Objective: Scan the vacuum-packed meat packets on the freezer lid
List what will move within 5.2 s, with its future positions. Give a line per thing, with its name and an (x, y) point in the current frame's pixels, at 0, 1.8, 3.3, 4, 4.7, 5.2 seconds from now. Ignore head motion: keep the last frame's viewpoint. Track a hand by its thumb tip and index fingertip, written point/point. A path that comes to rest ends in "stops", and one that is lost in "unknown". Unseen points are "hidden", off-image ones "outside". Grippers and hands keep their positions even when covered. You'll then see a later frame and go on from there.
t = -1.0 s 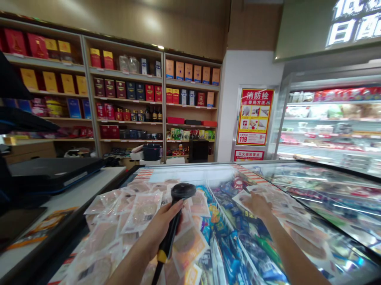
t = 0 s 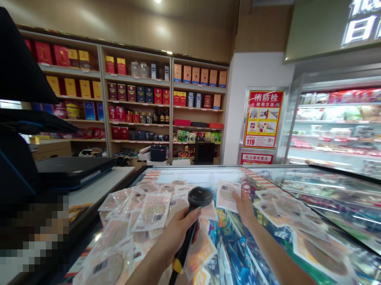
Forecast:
black and yellow barcode scanner: (194, 215) (188, 209) (215, 235) (212, 242) (192, 231) (170, 239)
vacuum-packed meat packet: (229, 196) (209, 207) hidden hidden hidden hidden
vacuum-packed meat packet: hidden (274, 204) (273, 211) (245, 204) (237, 207) (214, 221)
left hand: (200, 207)/(201, 218) (196, 203)/(193, 215) (223, 226)/(220, 239) (218, 233)/(217, 247) (200, 221)/(197, 235) (178, 226)/(178, 242)

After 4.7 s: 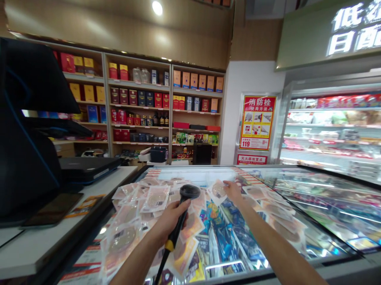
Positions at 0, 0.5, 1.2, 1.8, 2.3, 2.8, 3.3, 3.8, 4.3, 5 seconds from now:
black and yellow barcode scanner: (185, 207) (170, 212) (191, 213) (194, 211) (193, 211) (183, 208) (174, 212) (188, 213) (194, 211) (179, 214)
vacuum-packed meat packet: (218, 191) (200, 200) (206, 201) (206, 201) hidden hidden hidden hidden hidden hidden
vacuum-packed meat packet: (251, 203) (251, 203) (249, 203) (231, 198) (219, 192) (215, 196) (202, 200) (205, 208) stops
vacuum-packed meat packet: hidden hidden hidden hidden hidden hidden hidden hidden (242, 199) (228, 193)
vacuum-packed meat packet: hidden hidden hidden hidden hidden hidden hidden hidden (252, 212) (238, 221)
left hand: (191, 200)/(188, 210) (175, 203)/(175, 215) (196, 205)/(194, 218) (200, 205)/(198, 217) (198, 204)/(197, 214) (189, 202)/(188, 211) (180, 205)/(179, 216) (196, 207)/(193, 218) (200, 207)/(198, 219) (184, 208)/(183, 219)
right hand: (226, 186)/(224, 182) (207, 201)/(203, 195) (246, 200)/(253, 196) (234, 195)/(234, 194) (224, 191)/(225, 188) (220, 195)/(221, 192) (206, 201)/(207, 196) (260, 205)/(264, 197) (240, 202)/(247, 197) (236, 187)/(236, 180)

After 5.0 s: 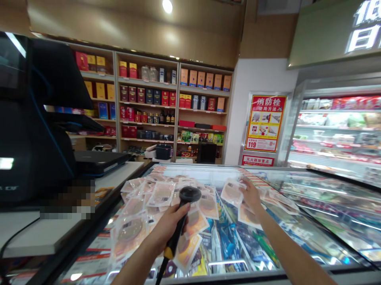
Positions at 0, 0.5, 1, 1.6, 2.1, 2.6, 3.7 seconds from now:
black and yellow barcode scanner: (185, 209) (190, 208) (192, 207) (193, 205) (192, 199) (198, 200) (147, 201)
vacuum-packed meat packet: (232, 192) (224, 190) (226, 188) (225, 187) (223, 188) (223, 189) (204, 192)
left hand: (190, 204)/(188, 214) (195, 205)/(194, 214) (197, 203)/(196, 211) (197, 199)/(198, 208) (197, 191)/(198, 199) (203, 192)/(203, 201) (156, 193)/(158, 202)
right hand: (241, 187)/(241, 180) (231, 182)/(232, 175) (232, 181)/(234, 173) (232, 181)/(233, 173) (230, 181)/(232, 173) (229, 180)/(231, 172) (209, 183)/(211, 175)

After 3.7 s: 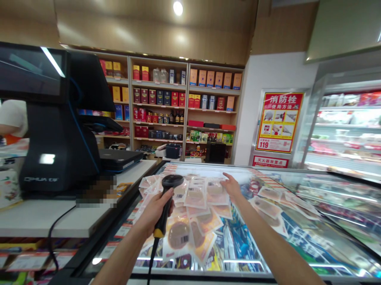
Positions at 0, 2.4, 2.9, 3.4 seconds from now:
black and yellow barcode scanner: (167, 196) (210, 201) (185, 194) (182, 196)
vacuum-packed meat packet: (266, 207) (239, 187) (222, 191) (207, 194)
left hand: (175, 189)/(176, 197) (214, 195)/(214, 205) (192, 187)/(190, 197) (188, 189)/(187, 199)
right hand: (222, 182)/(223, 174) (240, 189)/(240, 187) unknown

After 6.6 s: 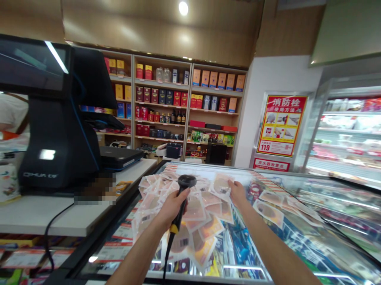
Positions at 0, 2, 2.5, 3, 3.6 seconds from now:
black and yellow barcode scanner: (183, 195) (206, 200) (209, 200) (180, 196) (185, 198)
vacuum-packed meat packet: (268, 212) hidden (245, 190) (219, 190) (218, 191)
left hand: (190, 188)/(189, 198) (211, 194)/(211, 203) (213, 194)/(212, 203) (187, 189)/(186, 199) (192, 192)/(191, 203)

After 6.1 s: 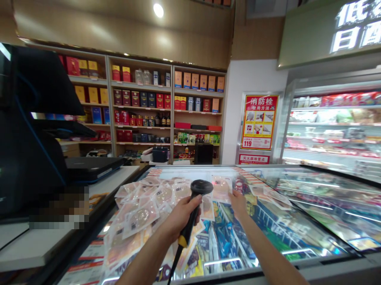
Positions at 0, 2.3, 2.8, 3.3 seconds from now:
black and yellow barcode scanner: (196, 202) (190, 196) stops
vacuum-packed meat packet: (221, 188) (212, 195) stops
left hand: (200, 196)/(202, 204) (193, 189)/(194, 198) stops

